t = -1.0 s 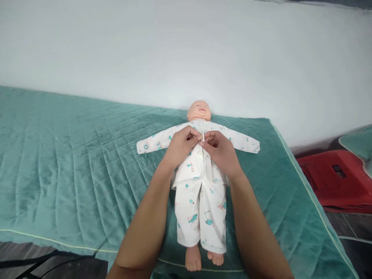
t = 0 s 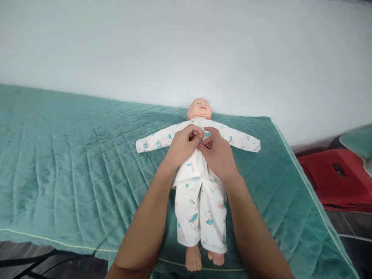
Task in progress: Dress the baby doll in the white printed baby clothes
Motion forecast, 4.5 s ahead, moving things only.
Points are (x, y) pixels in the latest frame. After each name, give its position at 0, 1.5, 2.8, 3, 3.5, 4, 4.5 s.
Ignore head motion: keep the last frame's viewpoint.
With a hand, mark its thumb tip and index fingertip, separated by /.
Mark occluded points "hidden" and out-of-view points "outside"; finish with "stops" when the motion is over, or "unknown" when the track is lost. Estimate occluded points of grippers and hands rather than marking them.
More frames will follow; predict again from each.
left hand: (203, 136)/(203, 137) (203, 154)/(201, 157) (204, 153)/(201, 153) (205, 153)/(203, 155) (206, 153)/(204, 156) (206, 154)/(203, 155) (207, 158)/(202, 157)
right hand: (201, 145)/(202, 130) (203, 147)/(209, 162) (217, 153)/(221, 156) (208, 159)/(213, 163) (205, 160)/(207, 162) (206, 150)/(207, 154) (204, 152)/(206, 153)

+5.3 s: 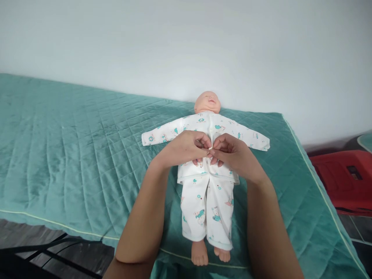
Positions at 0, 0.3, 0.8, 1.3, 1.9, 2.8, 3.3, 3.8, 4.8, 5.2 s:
left hand: (207, 155)/(210, 152) (208, 153)/(210, 148) (206, 158)/(208, 152) (214, 153)/(206, 161) (213, 150)/(211, 152) (214, 147)/(208, 152) (213, 145)/(210, 150) (208, 153)/(211, 152) (210, 149)/(208, 153) (208, 135)/(208, 137)
right hand: (208, 153)/(214, 150) (209, 154)/(213, 150) (216, 144)/(219, 144) (216, 141)/(216, 128) (213, 158)/(209, 128) (214, 153)/(210, 128) (216, 154)/(211, 128) (217, 153)/(211, 128) (224, 172)/(219, 177) (220, 174)/(218, 181)

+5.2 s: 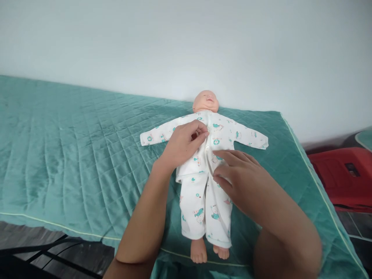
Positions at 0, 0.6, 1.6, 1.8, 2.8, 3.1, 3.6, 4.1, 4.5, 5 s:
left hand: (205, 134)/(206, 136) (205, 130)/(211, 128) (207, 129)/(210, 129) (207, 129)/(210, 129) (211, 126)/(214, 114) (208, 125)/(210, 114) (187, 173)/(188, 153) (180, 177)/(181, 176) (180, 221)/(183, 214) (184, 235)/(188, 236)
right hand: (218, 173)/(216, 180) (225, 142)/(218, 142) (219, 138)/(210, 134) (217, 138)/(209, 134) (215, 129)/(212, 116) (216, 130)/(214, 117) (222, 179)/(230, 152) (232, 180)/(231, 165) (212, 258)/(203, 235) (209, 233)/(202, 228)

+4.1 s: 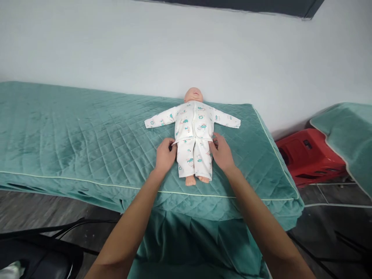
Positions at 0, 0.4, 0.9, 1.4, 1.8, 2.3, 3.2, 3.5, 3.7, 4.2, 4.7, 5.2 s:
left hand: (175, 144)/(176, 144) (176, 170)/(178, 167) (179, 177)/(182, 177) (178, 182)/(179, 181) (196, 182)/(202, 174) (198, 177)/(200, 174) (154, 133)/(147, 122) (149, 126)/(152, 118) (147, 124)/(150, 118) (144, 125)/(146, 117) (145, 127)/(143, 121) (119, 140)/(118, 133)
right hand: (211, 142)/(211, 135) (196, 177)/(190, 166) (195, 172)/(191, 171) (198, 181)/(194, 178) (209, 182)/(209, 174) (209, 176)/(210, 175) (227, 139)/(234, 128) (228, 125)/(237, 118) (229, 125)/(237, 119) (231, 126)/(239, 121) (236, 131)/(242, 125) (252, 147)/(252, 139)

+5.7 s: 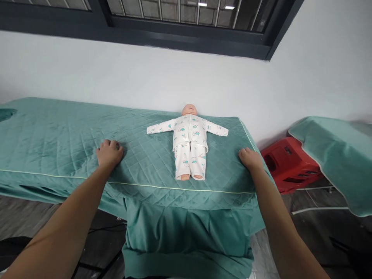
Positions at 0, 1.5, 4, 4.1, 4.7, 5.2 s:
right hand: (240, 153)/(242, 155) (238, 152)/(245, 155) (172, 233)/(171, 234) stops

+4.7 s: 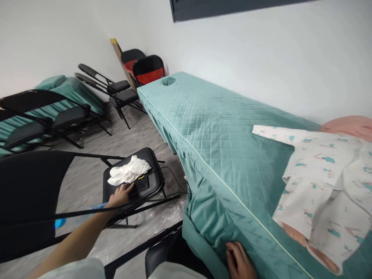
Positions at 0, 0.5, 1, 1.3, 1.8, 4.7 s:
crumpled white cloth: (130, 170) (130, 170) (130, 170) (130, 168) (133, 165) outside
left hand: (132, 196)/(134, 184) (132, 196)/(137, 180) (127, 193)/(134, 179) (119, 178)/(122, 169) (135, 171)/(134, 163) unknown
right hand: (229, 250)/(225, 246) (229, 251)/(225, 246) (229, 251)/(225, 247) (229, 248)/(226, 246) (228, 249)/(226, 246) outside

